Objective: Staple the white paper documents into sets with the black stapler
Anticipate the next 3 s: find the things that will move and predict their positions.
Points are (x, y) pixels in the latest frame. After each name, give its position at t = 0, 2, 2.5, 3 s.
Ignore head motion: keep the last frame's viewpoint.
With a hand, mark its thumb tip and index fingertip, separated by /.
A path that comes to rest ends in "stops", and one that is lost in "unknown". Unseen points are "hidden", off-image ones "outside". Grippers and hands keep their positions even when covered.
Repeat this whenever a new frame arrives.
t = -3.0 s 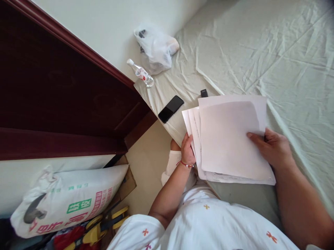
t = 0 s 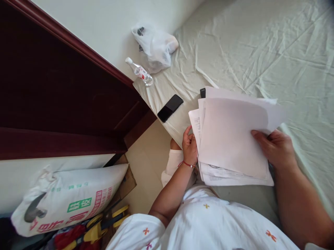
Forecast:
stack of white paper documents: (233, 138) (226, 142) stops
left hand: (197, 134)/(191, 126) (197, 134)/(195, 132) stops

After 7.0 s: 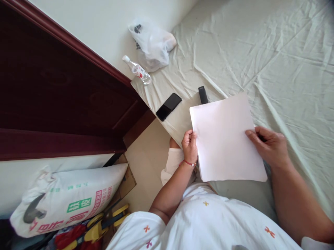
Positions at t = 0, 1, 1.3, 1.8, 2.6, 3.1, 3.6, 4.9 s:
stack of white paper documents: (227, 139) (237, 156) (233, 151) (232, 157) (232, 162) (232, 160) (233, 163) (233, 159)
left hand: (196, 132)/(195, 132) (203, 139)/(204, 138) (205, 133)/(205, 131) (205, 133)/(213, 132) (202, 137)/(206, 145) (201, 137)/(204, 145) (200, 136)/(202, 146) (202, 140)/(203, 147)
right hand: (246, 132)/(249, 137) (215, 112)/(211, 111) (214, 111)/(212, 117) (212, 118)/(200, 115) (224, 119)/(216, 115) (230, 119)/(225, 115) (232, 120)/(227, 123) (227, 120)/(224, 113)

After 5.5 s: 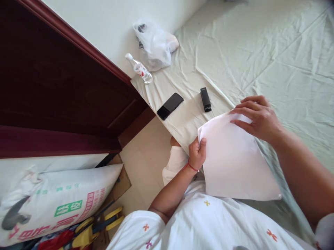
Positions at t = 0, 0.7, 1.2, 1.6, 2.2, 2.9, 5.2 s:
stack of white paper documents: (235, 158) (235, 157) (237, 160) (235, 156) (235, 146) (218, 132) (225, 132)
left hand: (204, 139)/(204, 146) (203, 137)/(207, 141) (204, 137)/(208, 139) (205, 137)/(209, 134) (218, 142)/(218, 138) (197, 131)/(198, 132) (207, 134)/(208, 134)
right hand: (232, 119)/(228, 114) (232, 115)/(227, 120) (231, 114)/(223, 114) (209, 124)/(198, 119) (204, 112)/(205, 119) (235, 124)/(235, 129) (246, 121)/(254, 129)

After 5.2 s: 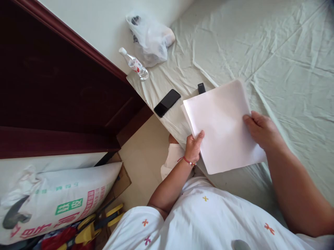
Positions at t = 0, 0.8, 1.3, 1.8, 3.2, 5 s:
stack of white paper documents: (223, 128) (223, 126) (232, 138) (236, 134) (239, 128) (220, 130)
left hand: (204, 131)/(205, 130) (196, 129)/(199, 124) (203, 122)/(199, 129) (201, 110)/(199, 113) (206, 103)/(209, 99) (198, 133)/(190, 146)
right hand: (243, 117)/(252, 125) (247, 116)/(257, 127) (252, 121)/(263, 130) (255, 118)/(261, 127) (259, 116)/(266, 124) unknown

